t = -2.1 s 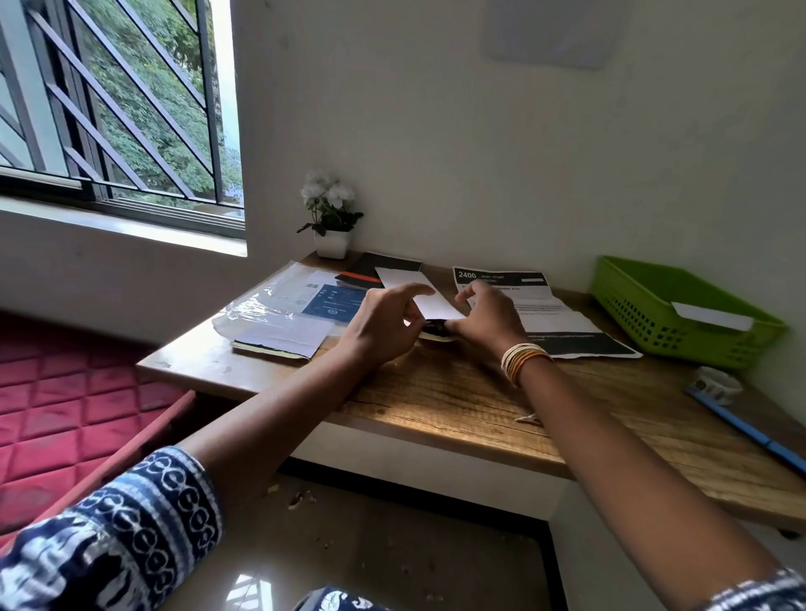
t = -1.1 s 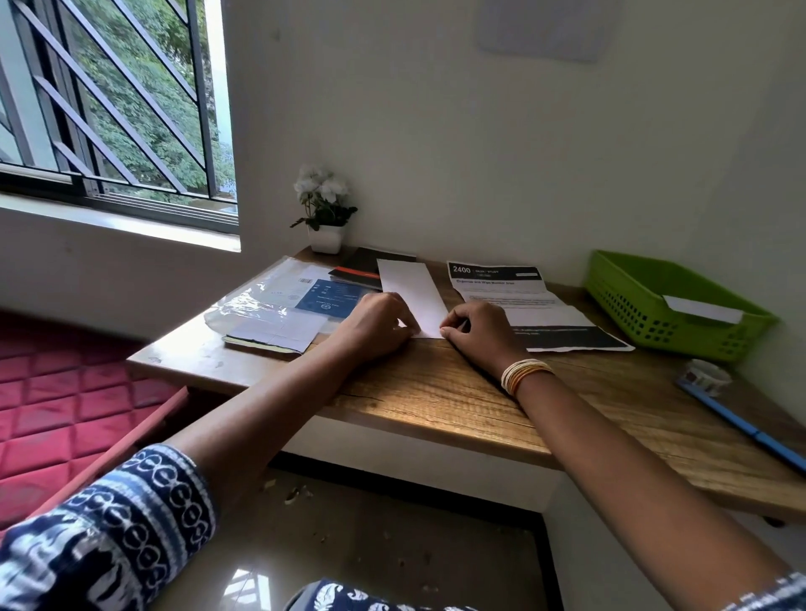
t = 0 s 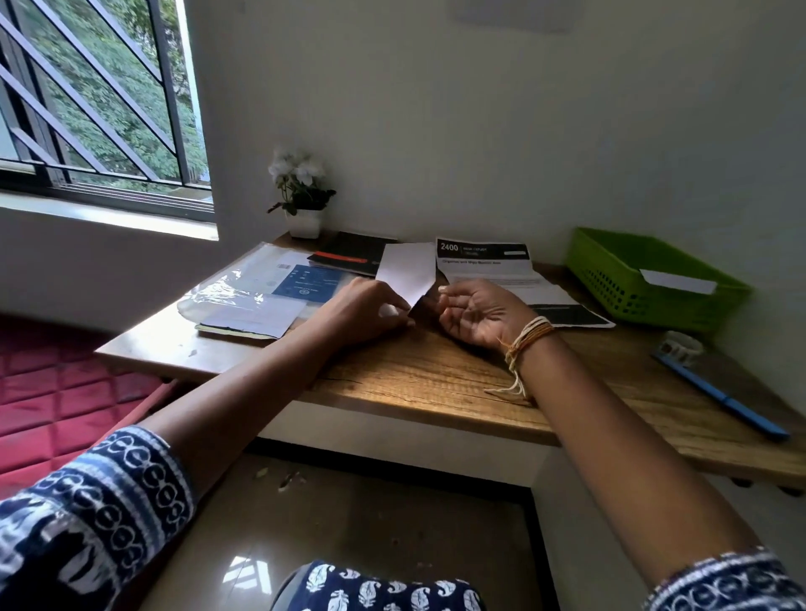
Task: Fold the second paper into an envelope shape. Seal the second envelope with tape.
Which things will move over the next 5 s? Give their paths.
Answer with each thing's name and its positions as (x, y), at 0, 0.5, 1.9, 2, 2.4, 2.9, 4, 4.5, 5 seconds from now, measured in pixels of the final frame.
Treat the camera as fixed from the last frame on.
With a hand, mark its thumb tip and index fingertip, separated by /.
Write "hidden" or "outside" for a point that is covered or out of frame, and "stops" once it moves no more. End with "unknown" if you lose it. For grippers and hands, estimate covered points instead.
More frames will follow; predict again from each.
white envelope: (407, 272) (391, 230) (468, 299) (478, 312) (482, 332) (500, 333) stops
roll of patterned tape: (681, 348) (681, 348) (681, 348) (681, 348) (681, 348) hidden (537, 285) (535, 287) (528, 290)
left hand: (409, 320)/(410, 308) (371, 253)/(375, 269) (379, 286)/(379, 256) (382, 290)/(389, 268) (393, 309)/(397, 300) (481, 322)/(493, 307) (541, 296)/(536, 284) (525, 296)/(536, 286) (516, 292)/(528, 293)
right hand: (439, 296)/(436, 296) (420, 289)/(415, 291) (566, 316)/(562, 305) (574, 323)/(567, 314) (572, 337)/(568, 338) (668, 331)/(667, 326) (536, 300)/(540, 288) (545, 293)/(547, 270) (548, 293)/(548, 277)

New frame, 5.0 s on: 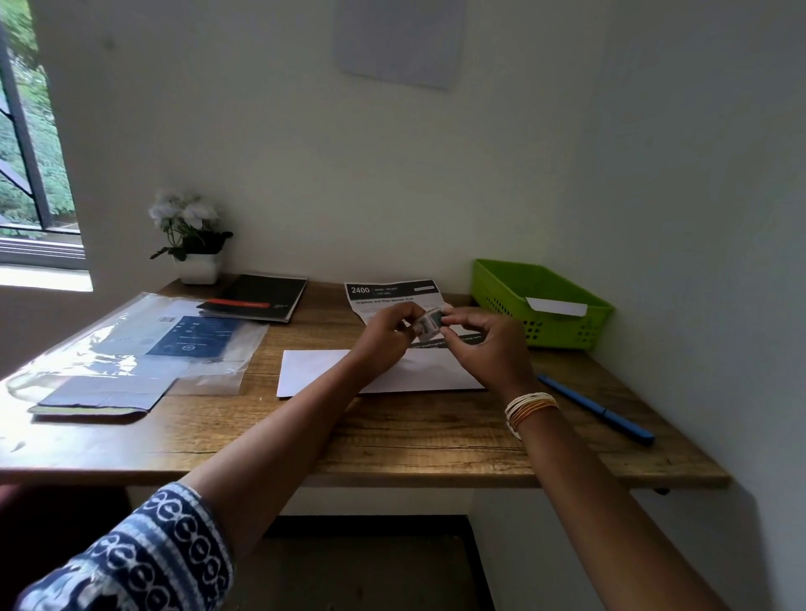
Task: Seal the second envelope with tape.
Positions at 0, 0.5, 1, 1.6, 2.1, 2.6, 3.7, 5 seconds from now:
roll of patterned tape: (427, 326) (434, 329) (436, 331) (435, 331) (451, 335) (551, 351) (558, 362) (558, 362)
small piece of patterned tape: hidden hidden hidden hidden (484, 335) (587, 346) (484, 338) (457, 351)
left hand: (417, 329)/(428, 329) (425, 333)/(437, 329) (432, 337)/(436, 327) (430, 335)/(436, 327) (444, 336)/(453, 328) (532, 344)/(548, 339) (469, 338)/(469, 337) (448, 348)/(446, 349)
right hand: (444, 328)/(443, 312) (458, 317)/(456, 312) (456, 321)/(456, 314) (457, 325)/(454, 324) (495, 321)/(495, 326) (602, 351)/(592, 351) (498, 334)/(491, 345) (461, 356)/(470, 356)

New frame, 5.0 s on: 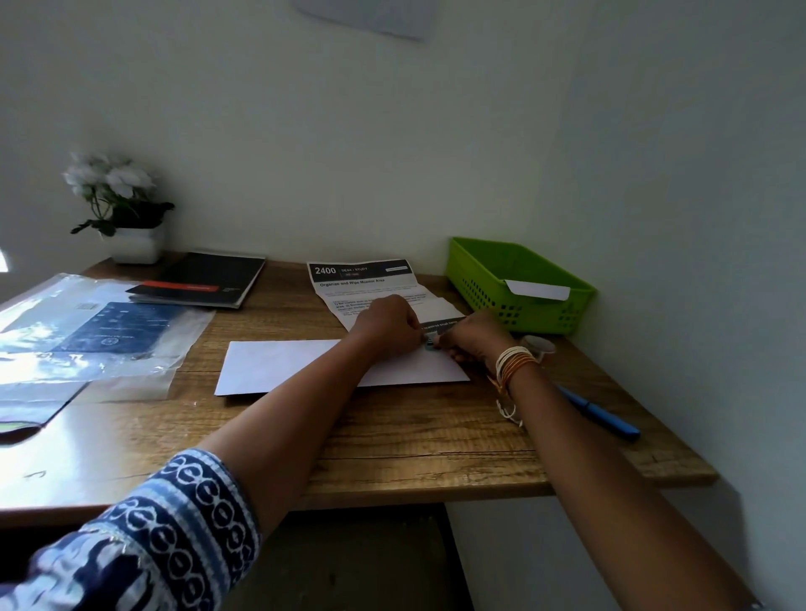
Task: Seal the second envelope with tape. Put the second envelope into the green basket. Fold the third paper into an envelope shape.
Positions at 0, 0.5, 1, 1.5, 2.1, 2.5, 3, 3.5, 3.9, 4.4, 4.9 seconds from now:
white envelope: (338, 364) (338, 364) (340, 366) (348, 375) (405, 313) (505, 262) (595, 240) (585, 274) hidden hidden hidden
small piece of patterned tape: (431, 339) (430, 339) (429, 343) (426, 332) (373, 222) (446, 202) (510, 224) hidden hidden hidden hidden
left hand: (421, 335)/(419, 336) (425, 336)/(419, 322) (425, 351)/(418, 331) (425, 356)/(384, 325) (377, 236)/(361, 255) (453, 262)/(448, 287) (519, 270)/(509, 278) (511, 274)/(513, 279) (474, 276)/(476, 282) (318, 312)/(334, 306) (296, 313)/(308, 303)
right hand: (435, 344)/(444, 345) (428, 342)/(440, 338) (444, 350)/(430, 338) (444, 339)/(438, 341) (406, 324)/(406, 322) (486, 279)/(490, 276) (540, 247)/(549, 243) (554, 251)/(557, 259) (554, 245)/(563, 260) (353, 321)/(368, 306) (349, 327)/(359, 309)

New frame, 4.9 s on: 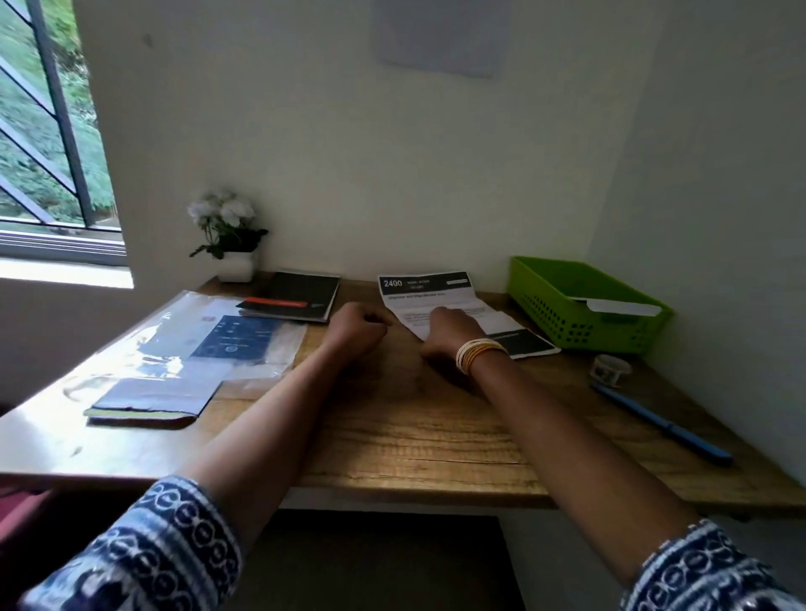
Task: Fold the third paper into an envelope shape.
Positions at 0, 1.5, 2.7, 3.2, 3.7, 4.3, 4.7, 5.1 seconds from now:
printed paper sheet with black bands: (451, 310) (444, 345) (443, 340) (450, 338) (447, 332) (443, 335) (452, 333) (443, 358)
left hand: (378, 328)/(387, 319) (386, 303)/(383, 299) (405, 332)/(400, 312) (424, 326)/(420, 304) (423, 332)/(422, 319) (421, 319)/(408, 290) (434, 348)/(445, 331) (435, 352)/(443, 338)
right hand: (425, 342)/(432, 326) (430, 361)/(423, 350) (448, 340)/(446, 336) (455, 310)/(446, 336) (473, 348)/(474, 325) (447, 315)/(443, 353) (469, 338)/(478, 321) (487, 357)/(469, 342)

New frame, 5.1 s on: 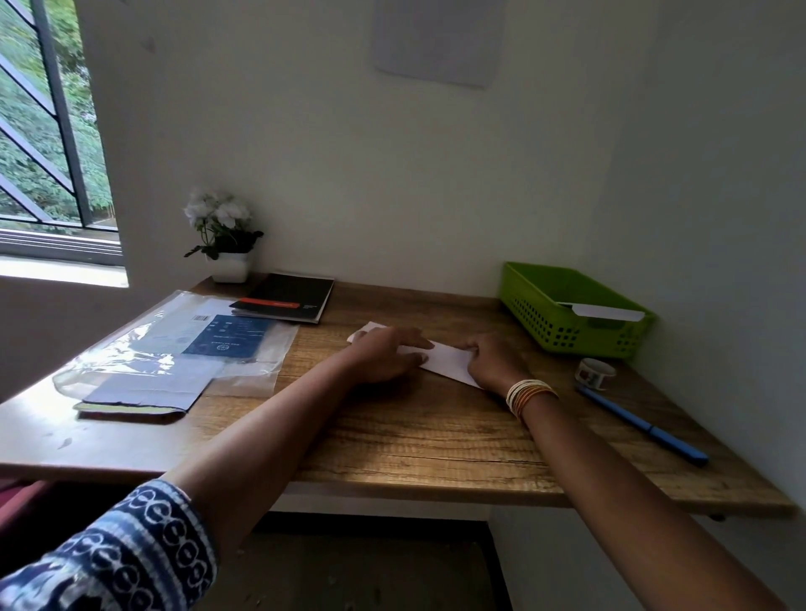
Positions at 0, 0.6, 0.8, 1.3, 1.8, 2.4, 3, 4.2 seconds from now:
printed paper sheet with black bands: (431, 358) (419, 353) (421, 354) (424, 349) (425, 354) (434, 335) (433, 347) (433, 347)
white envelope with yellowish flap: (146, 389) (146, 389) (146, 389) (146, 389) (146, 389) (146, 389) (146, 389) (122, 383)
left hand: (424, 352)/(433, 339) (402, 357)/(398, 331) (392, 355)/(381, 329) (409, 357)/(413, 333) (398, 356)/(389, 329) (407, 356)/(408, 337) (380, 375)/(375, 361) (144, 407)/(143, 392)
right hand: (475, 359)/(459, 344) (439, 366)/(458, 345) (442, 368)/(471, 348) (407, 359)/(426, 338) (438, 367)/(464, 349) (434, 344)/(469, 342) (409, 366)/(408, 370) (153, 411)/(161, 387)

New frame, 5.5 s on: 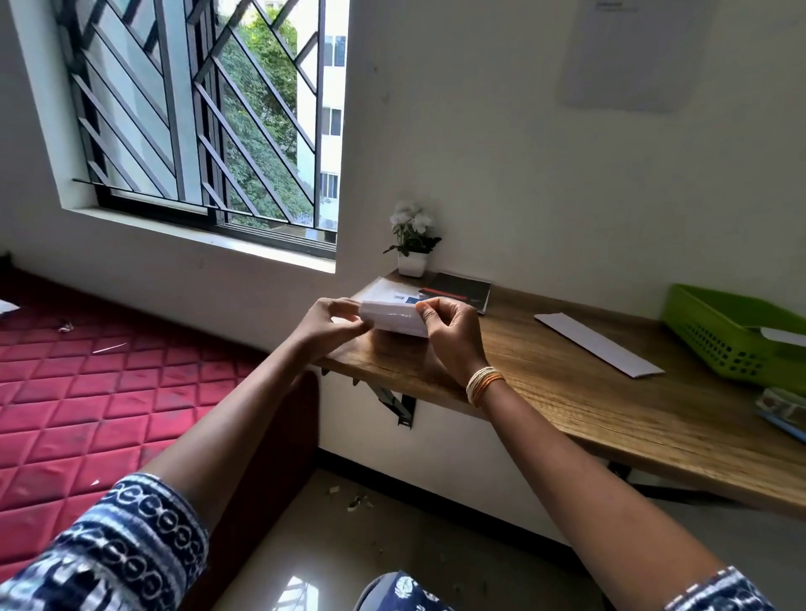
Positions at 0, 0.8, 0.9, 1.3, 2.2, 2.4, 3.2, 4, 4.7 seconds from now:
white envelope with yellowish flap: (394, 317) (528, 223) (544, 221) (523, 266) (497, 307) (500, 305) (527, 309) (517, 294) (511, 297)
left hand: (375, 327)/(374, 319) (467, 268)/(439, 283) (473, 253)/(460, 266) (470, 266)/(480, 255) (488, 320)/(512, 313) (519, 315)/(525, 310) (520, 323)/(526, 323) (530, 308)/(533, 311) (533, 320)/(530, 326)
right hand: (423, 304)/(416, 308) (626, 177)/(630, 172) (644, 191)/(647, 184) (625, 270)/(615, 270) (549, 324)/(544, 310) (548, 332)/(553, 310) (558, 334)/(563, 327) (536, 336)/(535, 311) (560, 329)/(555, 327)

